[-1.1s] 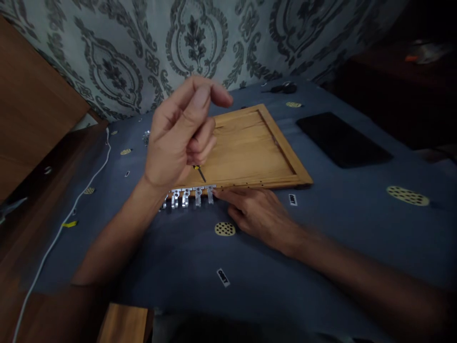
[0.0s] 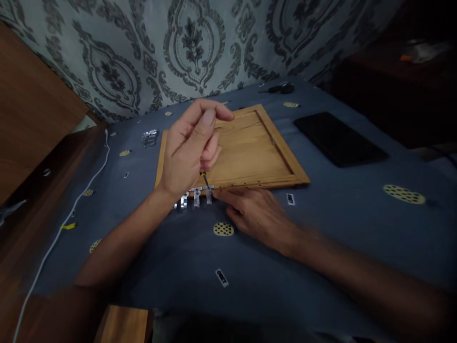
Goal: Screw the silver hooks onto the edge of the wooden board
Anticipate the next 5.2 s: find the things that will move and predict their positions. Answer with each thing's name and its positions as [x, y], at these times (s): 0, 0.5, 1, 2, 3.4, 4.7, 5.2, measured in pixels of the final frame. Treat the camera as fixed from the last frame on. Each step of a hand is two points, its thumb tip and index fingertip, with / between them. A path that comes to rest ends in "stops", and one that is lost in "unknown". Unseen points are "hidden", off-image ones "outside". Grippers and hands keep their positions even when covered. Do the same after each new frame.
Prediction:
yellow and black screwdriver: [203, 172] [193, 169] [178, 164] [111, 174] [131, 177] stops
left hand: [221, 102]/[229, 121] [226, 106]/[235, 122] [169, 65]/[194, 88] [97, 131]/[107, 141] [129, 166]/[130, 171] [147, 148]/[144, 143] [149, 153]/[146, 148]

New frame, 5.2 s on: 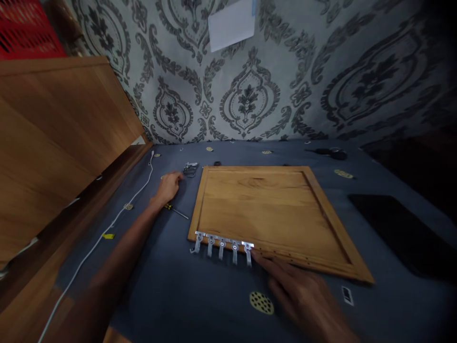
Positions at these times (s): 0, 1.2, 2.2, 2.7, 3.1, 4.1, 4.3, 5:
left hand: [186, 181]/[184, 175] [255, 241]/[247, 245] [249, 245]/[242, 247] [252, 249]/[242, 246] [251, 248]/[242, 249] [253, 268]/[252, 249] stops
right hand: [275, 272]/[248, 253] [268, 273]/[247, 251] [270, 274]/[248, 255] [269, 274]/[248, 255] [268, 273]/[249, 255] stops

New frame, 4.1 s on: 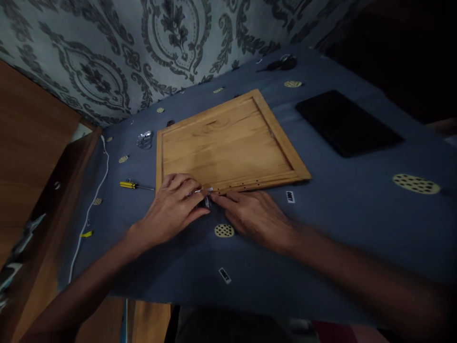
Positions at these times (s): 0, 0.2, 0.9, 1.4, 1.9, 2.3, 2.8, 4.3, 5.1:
left hand: [210, 208]/[208, 192] [210, 208]/[207, 194] [210, 209]/[207, 194] [209, 209]/[206, 196] [209, 209]/[206, 189] [210, 210]/[208, 196] [211, 210]/[207, 198] [207, 207]/[204, 193] [131, 186]/[128, 179]

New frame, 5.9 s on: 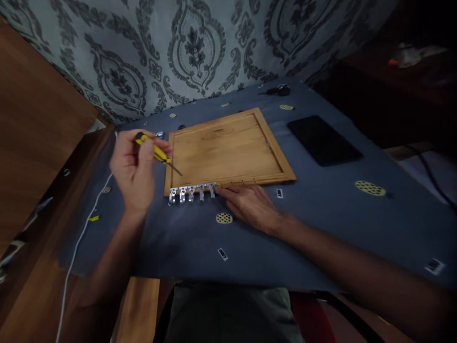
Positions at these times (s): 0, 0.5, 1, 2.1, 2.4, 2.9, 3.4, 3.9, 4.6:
yellow and black screwdriver: [160, 153] [211, 163] [214, 165] [205, 163] stops
left hand: [146, 139]/[151, 139] [211, 151]/[209, 150] [217, 155]/[215, 153] [198, 158]/[199, 144] [205, 160]/[199, 148] [202, 162]/[198, 149] [206, 157]/[205, 148] [201, 156]/[196, 146] [202, 156]/[196, 148]

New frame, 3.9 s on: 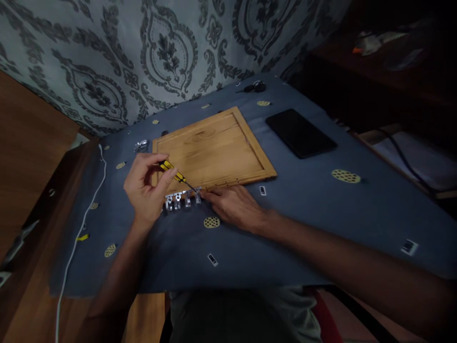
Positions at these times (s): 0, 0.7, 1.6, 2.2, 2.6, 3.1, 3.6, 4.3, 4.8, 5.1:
left hand: [175, 165]/[168, 157] [176, 166]/[168, 158] [174, 167]/[170, 156] [173, 167]/[169, 158] [177, 168]/[170, 160] [175, 170]/[172, 163] [180, 174]/[174, 165] [179, 169]/[178, 165] stops

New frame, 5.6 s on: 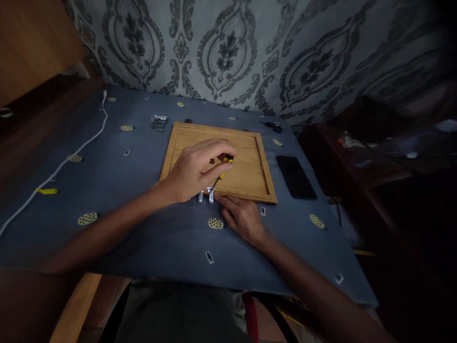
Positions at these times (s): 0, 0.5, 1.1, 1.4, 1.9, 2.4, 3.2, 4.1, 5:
yellow and black screwdriver: [222, 172] [231, 171] [235, 170] [233, 171] [231, 172] [233, 173] [233, 172] [234, 172] [240, 175]
left hand: [231, 164]/[237, 159] [233, 166]/[243, 158] [232, 164]/[245, 154] [235, 163]/[240, 154] [231, 164]/[234, 151] [233, 164]/[239, 156] [235, 160]/[236, 152] [236, 162]/[237, 152] [240, 163]/[244, 157]

